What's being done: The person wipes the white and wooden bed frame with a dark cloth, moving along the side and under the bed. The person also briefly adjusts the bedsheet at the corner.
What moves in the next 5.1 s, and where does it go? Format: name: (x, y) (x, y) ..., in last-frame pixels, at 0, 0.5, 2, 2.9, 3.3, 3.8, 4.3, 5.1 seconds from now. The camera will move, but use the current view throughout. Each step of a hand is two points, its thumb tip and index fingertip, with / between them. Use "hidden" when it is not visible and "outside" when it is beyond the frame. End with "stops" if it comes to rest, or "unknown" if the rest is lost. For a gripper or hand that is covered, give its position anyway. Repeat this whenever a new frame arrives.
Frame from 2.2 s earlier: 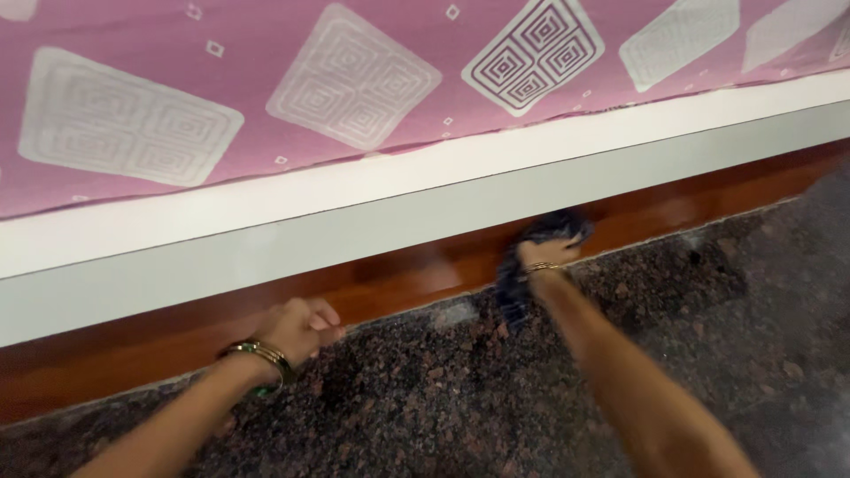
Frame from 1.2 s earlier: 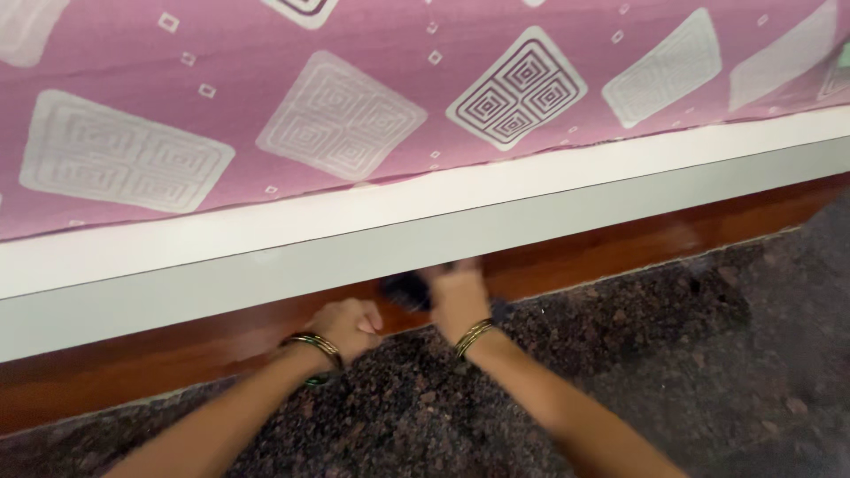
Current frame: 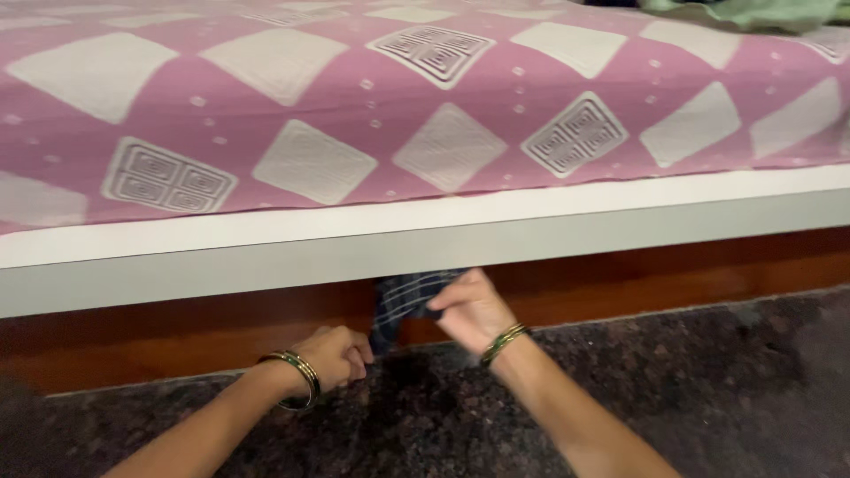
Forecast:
dark blue checked cloth: (405, 300) (379, 376) (377, 352) (309, 352) (406, 314) (369, 364) (339, 311) (306, 316)
left hand: (358, 368)/(365, 364) (316, 388)/(321, 384) (183, 416)/(205, 403) (228, 398)/(234, 395) (218, 393)/(239, 384) (255, 368)/(260, 368) (162, 401)/(168, 397) (111, 419)/(120, 411)
right hand: (438, 303)/(473, 299) (403, 355)/(391, 321) (416, 313)/(424, 316) (313, 355)/(282, 334) (436, 292)/(397, 279) (400, 330)/(340, 349) (363, 277)/(359, 254) (331, 305)/(326, 269)

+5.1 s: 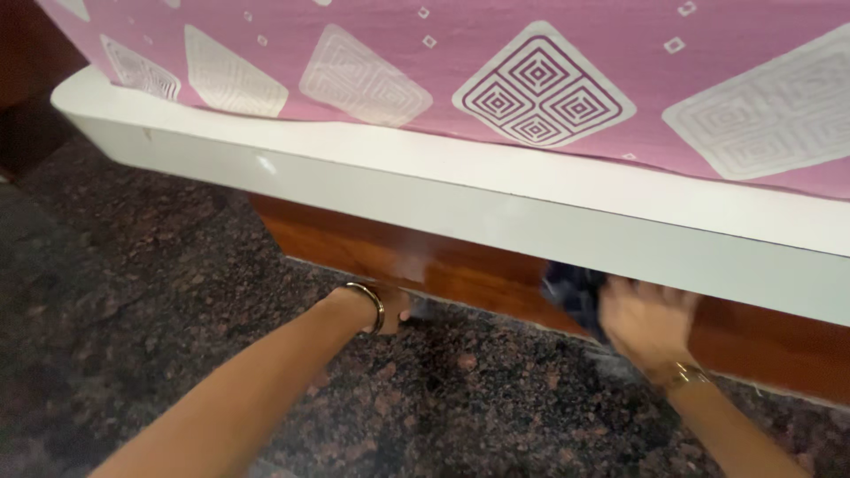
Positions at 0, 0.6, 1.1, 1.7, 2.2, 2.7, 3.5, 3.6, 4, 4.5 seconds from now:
dark blue checked cloth: (575, 293) (589, 360) (793, 330) (527, 226) (544, 263) (340, 219) (482, 303) (548, 294) (481, 248) (271, 222)
left hand: (381, 323)/(385, 317) (454, 359)/(461, 350) (429, 383)/(445, 378) (254, 338)/(273, 328) (292, 315)/(309, 303) (212, 261)/(239, 256) (307, 277)/(336, 275) (318, 267)/(353, 267) (255, 263)/(289, 254) (256, 282)/(274, 271)
right hand: (609, 292)/(615, 250) (630, 387)/(596, 351) outside (586, 195)/(554, 163) (613, 241)/(592, 200) (381, 193)/(356, 185) (514, 293)/(507, 285) (593, 292)/(586, 269) (494, 221)/(530, 198) (303, 250)/(284, 221)

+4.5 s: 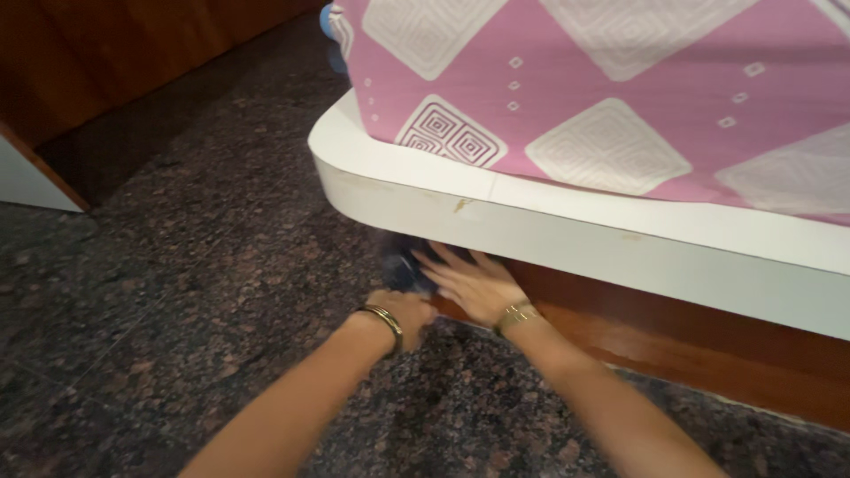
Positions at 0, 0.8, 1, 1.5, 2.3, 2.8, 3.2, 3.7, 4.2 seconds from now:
dark blue checked cloth: (409, 264) (619, 353) (709, 327) (668, 357) (567, 330) (484, 268) (443, 292) (628, 356) outside
left hand: (414, 335)/(424, 321) (509, 373)/(519, 362) (511, 376)/(523, 371) (510, 380)/(521, 373) (432, 373)/(446, 364) (380, 372)/(386, 352) (387, 378)/(398, 361) (443, 384)/(448, 377) (478, 395)/(492, 391)
right hand: (444, 296)/(425, 264) (660, 378)/(606, 358) (765, 364)/(726, 337) (658, 392)/(640, 360) (621, 363)/(567, 327) (491, 261)/(499, 250) (475, 319)/(438, 303) (658, 395)/(633, 369) outside

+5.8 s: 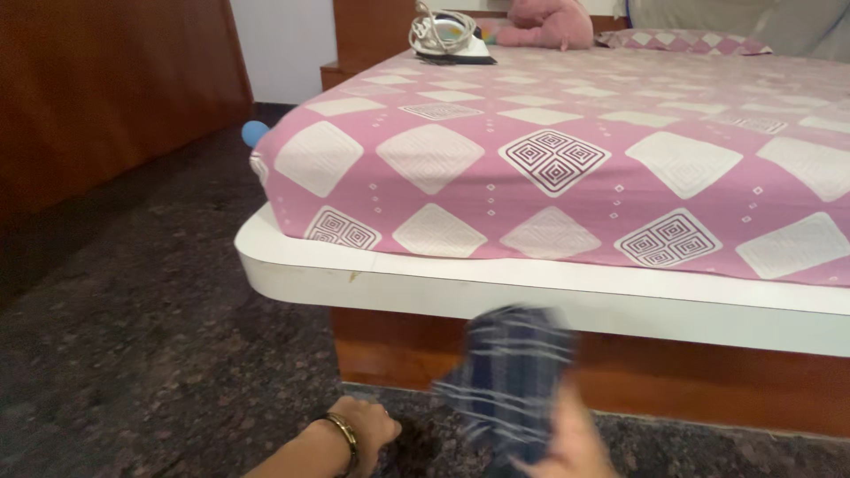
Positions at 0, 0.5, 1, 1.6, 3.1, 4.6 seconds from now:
dark blue checked cloth: (511, 378) (745, 392) outside (767, 330) (311, 288) (639, 348)
left hand: (361, 457)/(379, 444) (511, 328)/(539, 311) (575, 244)/(661, 199) (561, 256)/(634, 202) (201, 235)/(176, 172) (486, 389)/(494, 362)

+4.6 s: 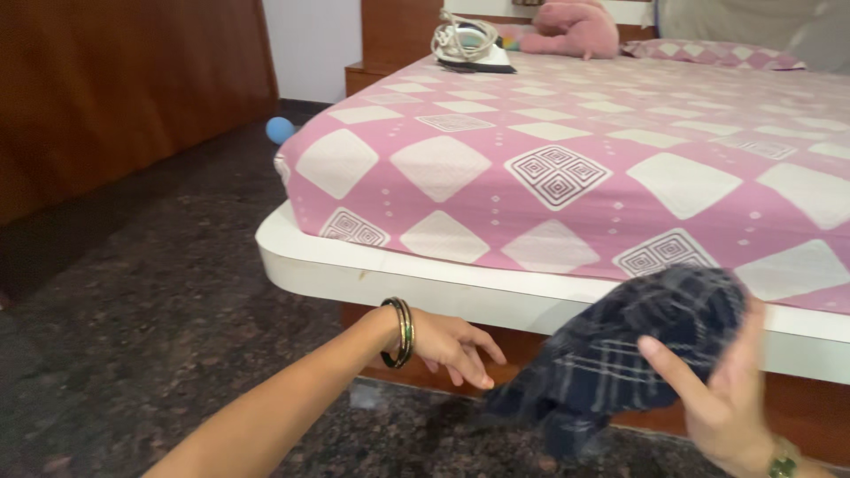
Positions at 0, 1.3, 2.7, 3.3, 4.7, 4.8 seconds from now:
dark blue checked cloth: (631, 348) (325, 317) (674, 316) (437, 316) (580, 355) (609, 355)
left hand: (486, 382)/(494, 359) (258, 373)/(254, 331) (499, 278)/(517, 265) (389, 232)/(423, 223) (289, 243)/(261, 223) (290, 247)/(258, 229)
right hand: (647, 343)/(691, 286) (253, 313)/(229, 266) (665, 342)/(683, 293) (425, 321)/(403, 255) (610, 392)/(553, 359) (617, 390)/(567, 359)

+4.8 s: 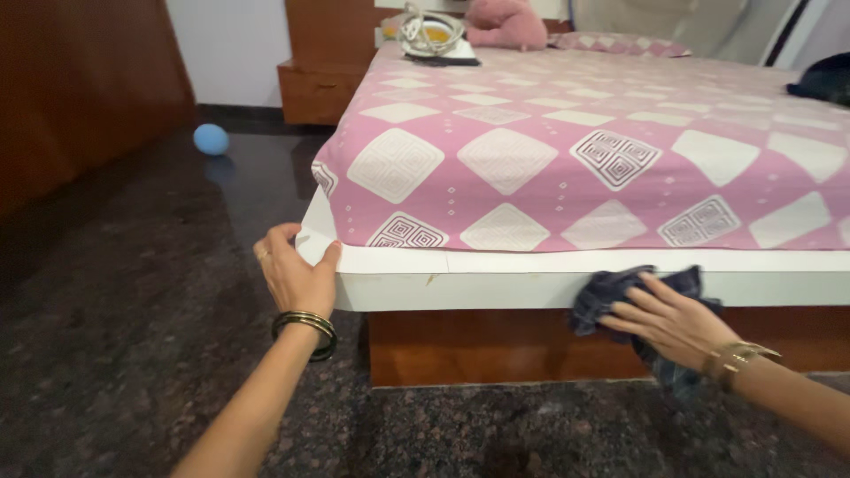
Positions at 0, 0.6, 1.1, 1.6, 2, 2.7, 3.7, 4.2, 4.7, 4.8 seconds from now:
dark blue checked cloth: (637, 308) (369, 317) (306, 263) (288, 368) (385, 373) (453, 360) (351, 228) (384, 203) hidden hidden
left hand: (336, 247)/(296, 231) (293, 303)/(263, 293) (257, 213)/(267, 231) (259, 266)/(269, 279) (346, 373)/(354, 364) (376, 339)/(383, 337) (346, 191)/(356, 188) (378, 171)/(383, 165) (369, 189)/(377, 181) (377, 186)/(382, 180)
right hand: (648, 337)/(600, 318) (371, 313)/(324, 295) (319, 310)/(292, 270) (311, 356)/(305, 337) (395, 396)/(418, 368) (456, 332)/(471, 269) (338, 241)/(349, 192) (354, 238)/(361, 231) (321, 287)/(325, 274) (314, 276)/(318, 263)

